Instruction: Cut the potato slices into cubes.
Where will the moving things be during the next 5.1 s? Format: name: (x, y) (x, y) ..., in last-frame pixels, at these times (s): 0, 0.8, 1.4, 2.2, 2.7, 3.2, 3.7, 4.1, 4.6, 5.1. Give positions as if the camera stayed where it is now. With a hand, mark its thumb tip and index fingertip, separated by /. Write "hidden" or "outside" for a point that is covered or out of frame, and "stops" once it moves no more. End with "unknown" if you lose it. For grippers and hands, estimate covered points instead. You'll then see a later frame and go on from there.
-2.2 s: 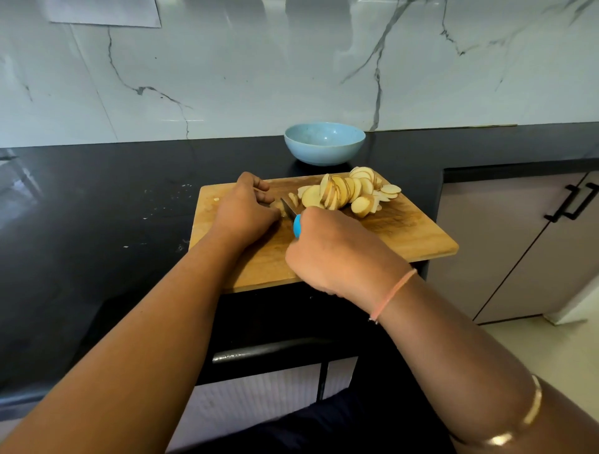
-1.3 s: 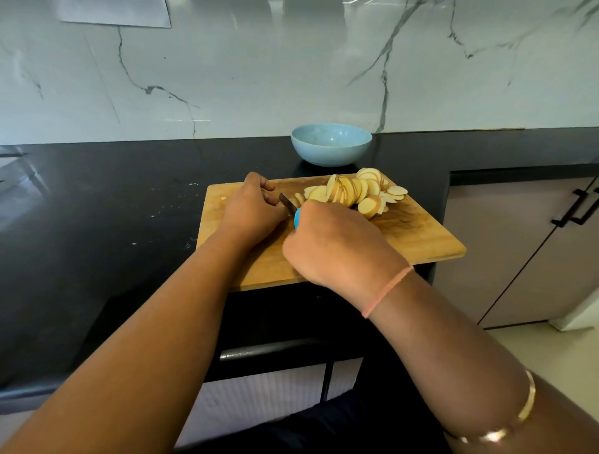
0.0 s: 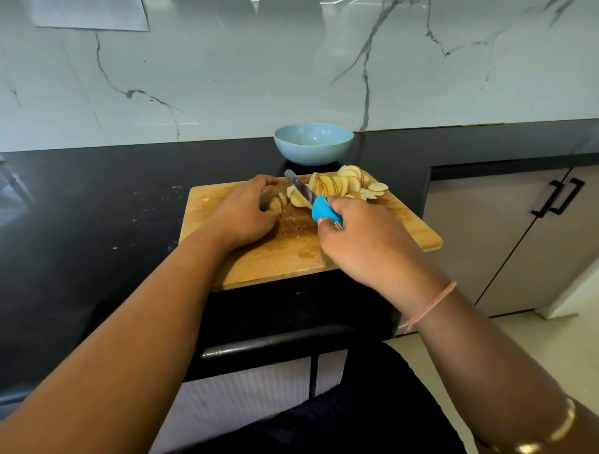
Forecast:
blue-handled knife: (319, 205) (321, 204) (315, 217) (313, 220) (304, 218) (291, 210) (312, 231) (300, 221) (281, 213) (286, 220)
left hand: (274, 209)/(278, 177) (276, 210)/(285, 200) (273, 211)/(279, 194) (277, 207)/(277, 192) (277, 205)/(272, 195) (275, 205)/(273, 197) (275, 205)/(271, 198) (267, 204)/(266, 189) (269, 204)/(261, 187) (270, 203)/(259, 187)
right hand: (317, 213)/(315, 192) (322, 211)/(322, 193) (315, 223)/(314, 209) (309, 227)/(311, 218) (300, 221)/(301, 222) (290, 222)/(293, 220) (309, 243)/(309, 235) (295, 226)/(295, 198) (280, 225)/(285, 229) (281, 231)/(278, 221)

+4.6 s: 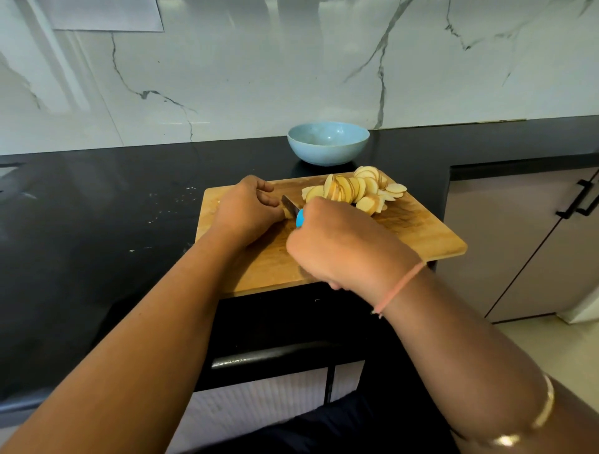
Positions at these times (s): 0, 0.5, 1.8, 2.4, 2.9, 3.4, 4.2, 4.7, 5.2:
blue-handled knife: (299, 217) (303, 224) (299, 205) (324, 224) (298, 223) (279, 206) (320, 233) (323, 223) (318, 224)
left hand: (285, 206)/(276, 189) (285, 204)/(274, 188) (278, 200)/(274, 184) (269, 199)/(271, 185) (271, 197)/(270, 189) (262, 196)/(262, 186) (288, 214)/(284, 196) (263, 212)/(275, 188) (274, 200)/(276, 200)
right hand: (298, 230)/(303, 234) (299, 235)/(295, 225) (310, 220)/(311, 223) (321, 231)/(313, 214) (294, 231)/(289, 220) (280, 223)/(285, 226) (317, 239)/(314, 207) (322, 227)/(317, 201) (318, 229)/(312, 199)

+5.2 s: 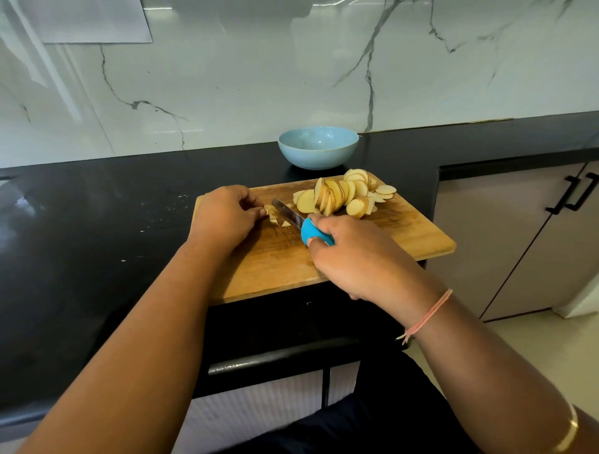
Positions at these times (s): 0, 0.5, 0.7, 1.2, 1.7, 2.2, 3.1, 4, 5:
blue-handled knife: (309, 227) (320, 223) (323, 227) (348, 186) (349, 185) (348, 186) (352, 184) (318, 223) (312, 218)
small batch of potato slices: (275, 215) (277, 216) (278, 214) hidden hidden hidden (221, 210) stops
small batch of potato slices: (305, 200) (305, 200) (305, 200) (305, 200) (305, 200) (305, 200) (305, 197) (289, 213) (290, 213)
left hand: (265, 206)/(267, 206) (265, 207)/(271, 199) (303, 221)/(284, 197) (291, 204)/(286, 199) (272, 200)/(269, 193) (249, 193)/(246, 196) (303, 190)/(296, 184) (289, 215)/(280, 194) (285, 212)/(273, 199)
right hand: (308, 233)/(302, 203) (320, 231)/(313, 205) (321, 231)/(315, 206) (348, 191)/(342, 201) (350, 189)/(344, 203) (347, 189)/(343, 203) (350, 190)/(345, 205) (314, 226)/(313, 214) (316, 224)/(308, 210)

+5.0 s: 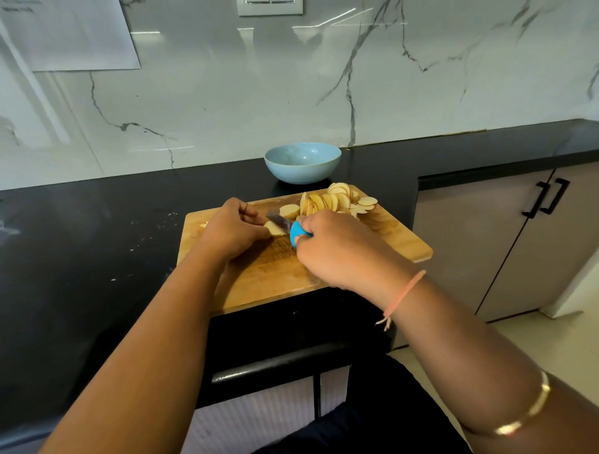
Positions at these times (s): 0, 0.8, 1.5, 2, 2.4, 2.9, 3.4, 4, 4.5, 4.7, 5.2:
blue-handled knife: (297, 231) (322, 243) (321, 235) (314, 233) (293, 230) (308, 254) (283, 234) (286, 233) (295, 254) (313, 242) (326, 198)
small batch of potato slices: (274, 227) (275, 229) (276, 224) (274, 224) (273, 224) (278, 226) (270, 225) (268, 227) (275, 227) (228, 228) (228, 228)
left hand: (272, 227)/(260, 214) (273, 226)/(258, 215) (270, 229)/(264, 206) (274, 228)/(266, 208) (270, 224)/(265, 211) (268, 224)/(265, 212) (262, 223)/(260, 214) (257, 223)/(253, 214) (257, 221)/(251, 212) (252, 217)/(249, 207) (289, 222)/(290, 220)
right hand: (300, 237)/(293, 224) (321, 252)/(312, 233) (318, 238)/(314, 222) (311, 237)/(306, 218) (290, 239)/(291, 231) (301, 267)/(301, 240) (284, 249)/(286, 252) (282, 240)/(281, 230) (295, 266)/(288, 246) (310, 246)/(302, 221) (332, 201)/(323, 188)

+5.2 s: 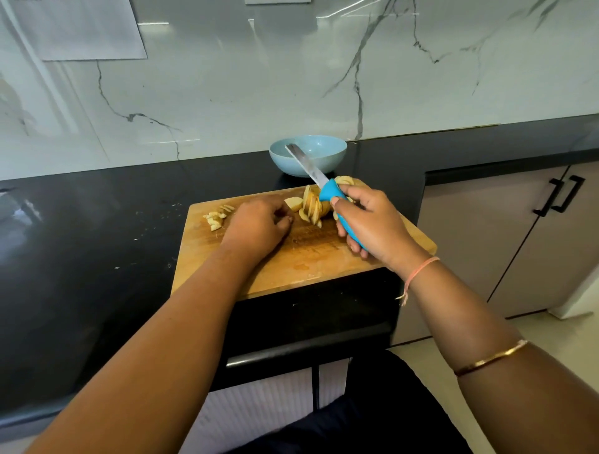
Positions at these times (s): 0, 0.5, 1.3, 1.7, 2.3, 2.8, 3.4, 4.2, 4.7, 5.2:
blue-handled knife: (328, 190) (342, 187) (344, 186) (346, 187) (353, 187) (346, 189) (314, 225) (301, 232) (303, 229) (304, 234)
small stack of potato slices: (294, 203) (294, 203) (296, 201) (295, 200) (294, 195) (278, 215) stops
left hand: (291, 214)/(293, 212) (243, 206)/(236, 203) (291, 208)/(293, 180) (298, 204)/(295, 180) (300, 202)/(294, 181) (272, 205)/(264, 206) (279, 227)/(274, 195) (277, 228)/(272, 196) (272, 230)/(272, 205) (284, 228)/(277, 205)
right hand: (334, 193)/(326, 180) (346, 190)/(338, 186) (347, 190)/(338, 192) (348, 189)/(342, 192) (355, 189)/(348, 196) (348, 193)/(341, 202) (309, 227)/(311, 222) (294, 237)/(298, 224) (296, 236)/(300, 223) (294, 241)/(302, 230)

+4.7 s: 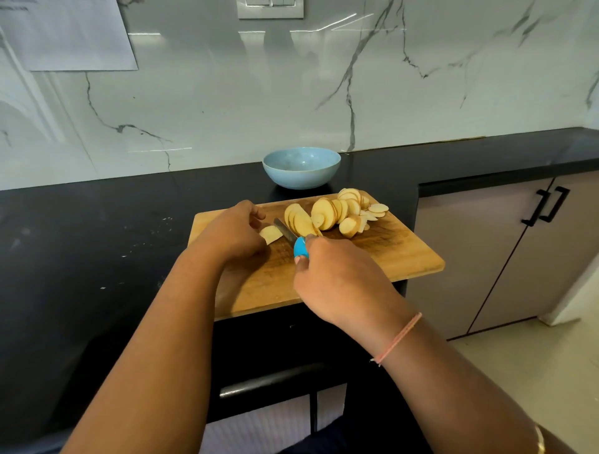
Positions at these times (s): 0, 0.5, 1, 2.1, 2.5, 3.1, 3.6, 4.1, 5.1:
blue-handled knife: (299, 245) (302, 252) (292, 249) (296, 247) (289, 233) (305, 247) (284, 248) (323, 256) (298, 243)
left hand: (267, 245)/(267, 219) (280, 243)/(272, 219) (272, 241)/(267, 214) (270, 236)/(258, 212) (270, 233)/(250, 205) (268, 234)/(244, 204) (255, 230)/(239, 201) (259, 238)/(277, 213) (267, 231)/(267, 215)
right hand: (293, 254)/(296, 239) (292, 260)/(299, 246) (285, 262)/(289, 248) (292, 261)/(293, 254) (287, 241)/(286, 227) (306, 259)/(301, 253) (281, 260)/(281, 245) (318, 258)/(314, 237) (294, 253)/(295, 246)

